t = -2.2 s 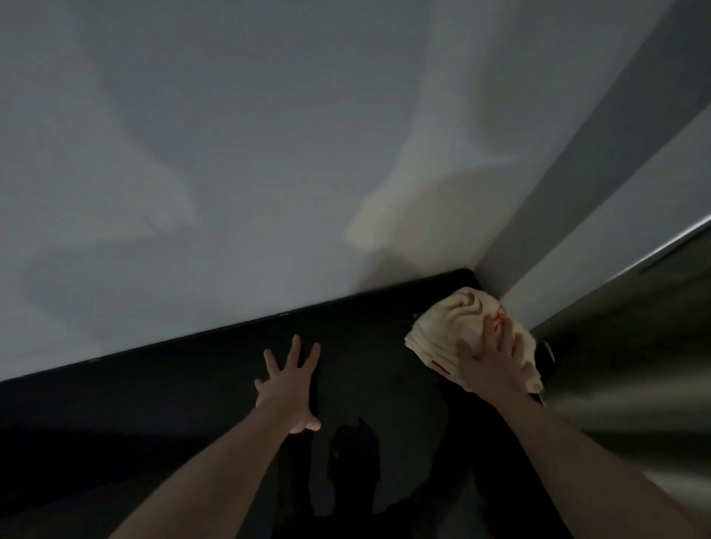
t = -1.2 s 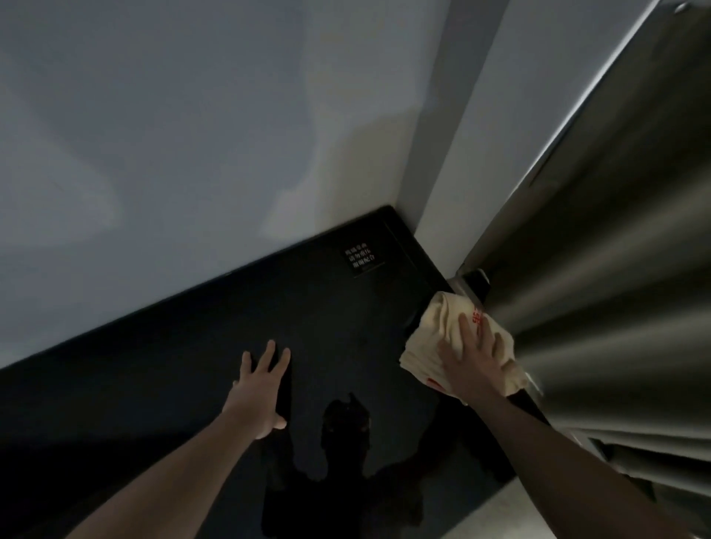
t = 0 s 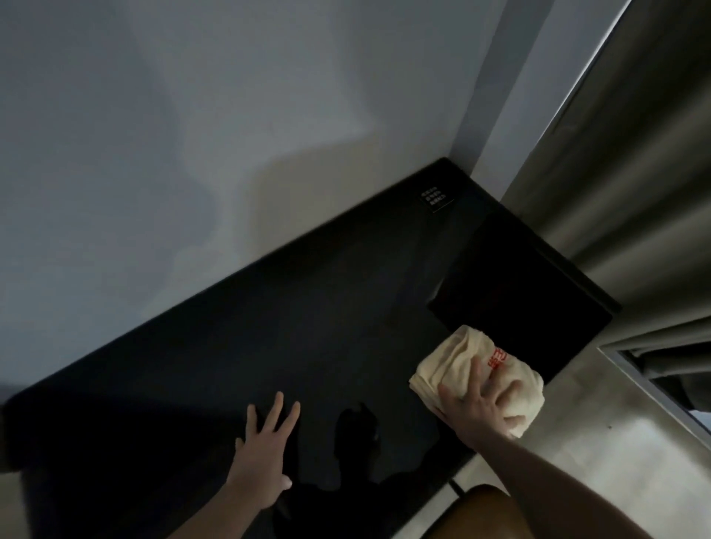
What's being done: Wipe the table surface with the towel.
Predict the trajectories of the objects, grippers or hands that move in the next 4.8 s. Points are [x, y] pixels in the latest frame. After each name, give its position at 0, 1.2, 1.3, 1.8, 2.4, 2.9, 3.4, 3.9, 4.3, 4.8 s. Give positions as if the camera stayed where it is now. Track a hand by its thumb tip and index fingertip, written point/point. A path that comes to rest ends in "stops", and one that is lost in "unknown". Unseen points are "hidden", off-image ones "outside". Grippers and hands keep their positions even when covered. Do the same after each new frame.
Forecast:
cream towel with red print: [475, 381] outside outside outside outside outside [33, 522] [46, 463] outside outside
left hand: [289, 481]/[296, 399] outside outside outside outside outside outside/[64, 477] [86, 473]/[72, 426] outside/[101, 513] outside
right hand: [441, 386]/[456, 362] outside/[275, 538] outside/[282, 519] outside/[291, 532] outside outside outside outside outside outside

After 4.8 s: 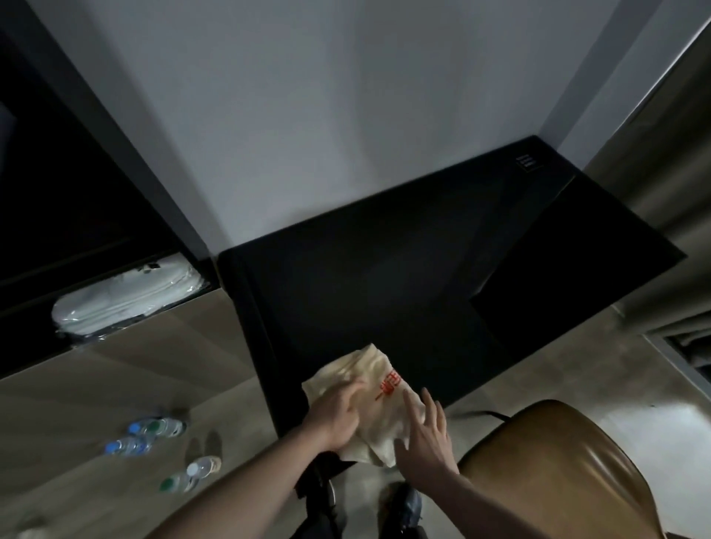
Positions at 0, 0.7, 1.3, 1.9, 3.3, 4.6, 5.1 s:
cream towel with red print: [364, 402] [407, 375] [499, 321] [505, 318] [301, 314] [447, 500] outside
left hand: [353, 406]/[365, 381] [318, 380]/[325, 354] [381, 331]/[379, 309] [356, 345]/[348, 319] [241, 435]/[248, 395] outside/[364, 535] outside
right hand: [398, 437]/[412, 387] [401, 379]/[426, 348] [492, 319]/[518, 299] [490, 314]/[515, 301] [291, 341]/[293, 303] [467, 530]/[459, 506] outside

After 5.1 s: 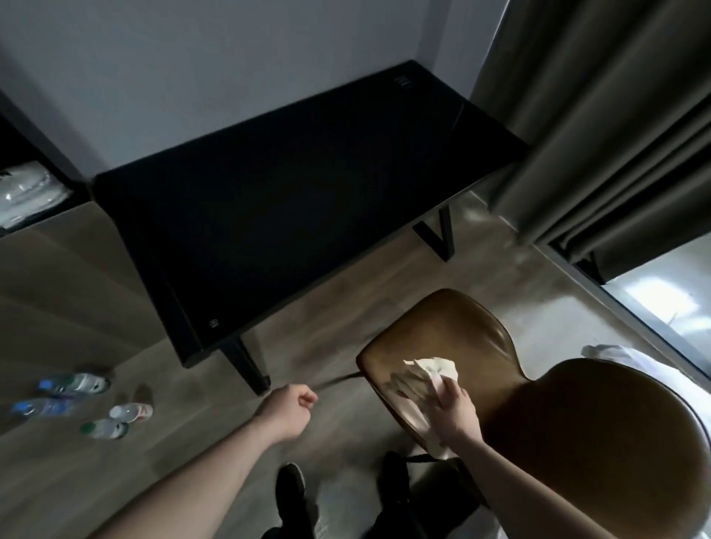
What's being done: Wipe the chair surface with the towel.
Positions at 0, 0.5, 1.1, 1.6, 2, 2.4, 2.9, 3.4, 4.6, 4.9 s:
cream towel with red print: [427, 391] [440, 384] [434, 385] [415, 395] [411, 396] [419, 370] [427, 404] [414, 342] [383, 347] [401, 371]
left hand: [297, 409]/[317, 405] [371, 383]/[370, 370] [380, 369]/[363, 354] [367, 414]/[353, 406] [358, 425]/[326, 416] [349, 414]/[336, 398] [358, 424]/[346, 400] [365, 409]/[344, 392] [356, 410]/[346, 391] [359, 414]/[347, 394]
right hand: [427, 400]/[436, 383] [419, 397]/[438, 371] [412, 382]/[431, 362] [396, 408]/[399, 380] [392, 407]/[398, 377] [398, 378]/[411, 350] [407, 418]/[415, 387] [390, 353]/[405, 325] [361, 361]/[366, 333] [383, 386]/[385, 358]

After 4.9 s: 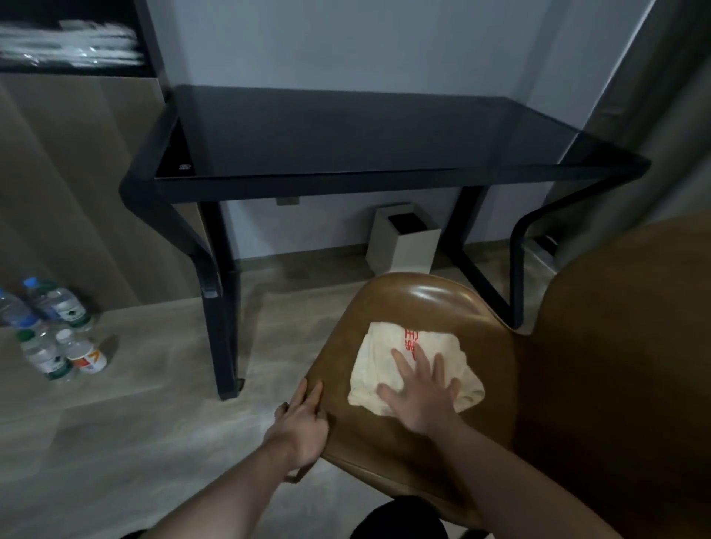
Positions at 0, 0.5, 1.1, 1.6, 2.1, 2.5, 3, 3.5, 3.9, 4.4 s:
cream towel with red print: [411, 369] [451, 401] [430, 327] [458, 440] [437, 376] [446, 437] [395, 387] [429, 318] [473, 324] [373, 367]
left hand: [322, 406]/[319, 375] [361, 418]/[340, 379] [361, 412]/[342, 373] [346, 422]/[327, 393] [322, 412]/[329, 385] [320, 415]/[311, 390] stops
right hand: [376, 380]/[393, 345] [404, 405]/[440, 368] [393, 334]/[412, 306] [423, 452]/[430, 415] [396, 380]/[412, 347] [415, 441]/[416, 410] [359, 406]/[362, 366] [397, 321]/[408, 297] [440, 324]/[459, 302] [348, 386]/[340, 359]

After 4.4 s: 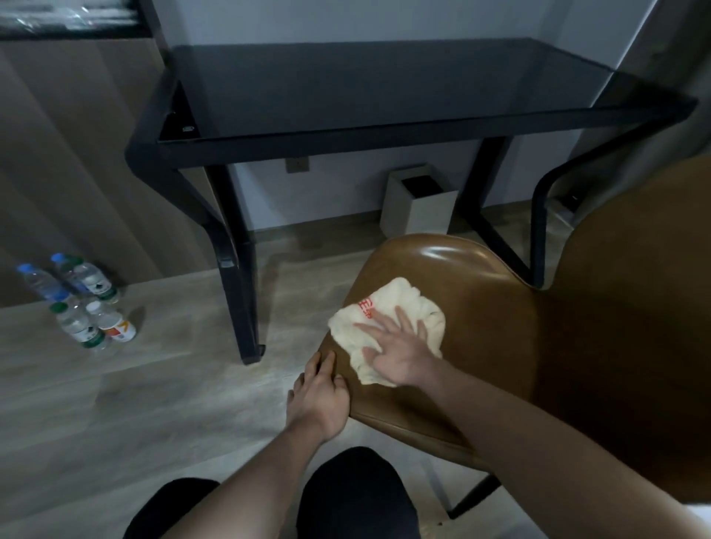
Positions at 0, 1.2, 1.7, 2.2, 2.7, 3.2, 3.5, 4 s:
cream towel with red print: [389, 328] [481, 364] [450, 417] [414, 312] [462, 295] [426, 303] [425, 305] [427, 319]
brown leather chair: [539, 356] [539, 356] [539, 356] [539, 356] [523, 338] [514, 322] [506, 318] [529, 316]
left hand: [337, 371]/[329, 348] [338, 371]/[330, 348] [336, 374]/[328, 350] [336, 365]/[330, 342] [334, 331]/[332, 312] [329, 294]/[332, 281] [314, 298]/[316, 288] [276, 322]/[286, 290]
right hand: [364, 347]/[356, 321] [458, 365]/[469, 335] [413, 406]/[412, 375] [373, 314]/[386, 284] [419, 295]/[444, 272] [375, 305]/[400, 284] [374, 306]/[400, 285] [391, 327]/[400, 324]

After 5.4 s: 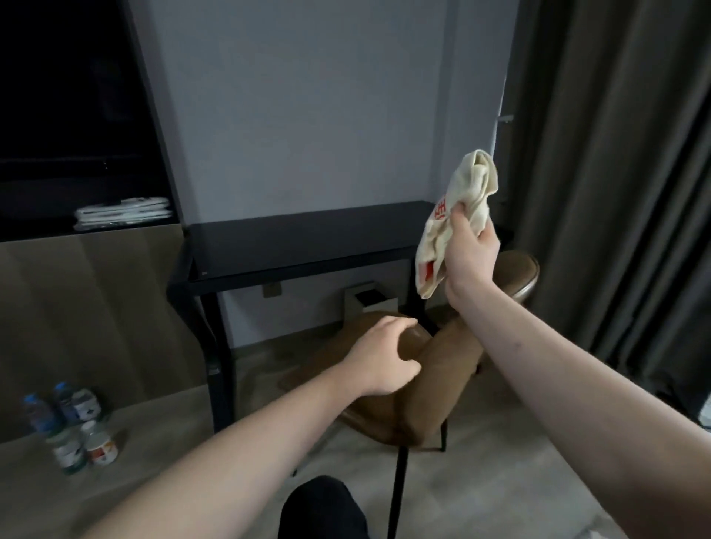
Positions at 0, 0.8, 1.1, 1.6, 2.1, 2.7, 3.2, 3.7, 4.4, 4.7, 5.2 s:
cream towel with red print: [455, 220] [452, 289] [425, 298] [461, 285] [383, 353] [376, 394] [392, 338] [366, 400] [405, 337] [383, 385] [412, 365]
brown leather chair: [428, 372] [377, 368] [364, 371] [373, 361] [367, 354] [376, 352] [370, 357] [377, 352] [348, 369] [356, 364] [363, 371]
left hand: [415, 359]/[412, 316] [372, 330]/[375, 322] [351, 331]/[357, 323] [353, 330]/[355, 315] [357, 297]/[370, 320] [373, 282]/[342, 307] [373, 289]/[370, 332] [380, 303]/[346, 325] [350, 301]/[319, 339] [410, 295]/[377, 319] [415, 301]/[381, 319]
right hand: [455, 208]/[454, 202] [429, 290]/[442, 262] [394, 285]/[430, 258] [462, 255]/[476, 257] [412, 323]/[409, 342] [401, 357]/[379, 366] [412, 302]/[394, 321] [392, 376]/[370, 381] [420, 300]/[402, 318] [401, 348]/[385, 362] [423, 331]/[397, 338]

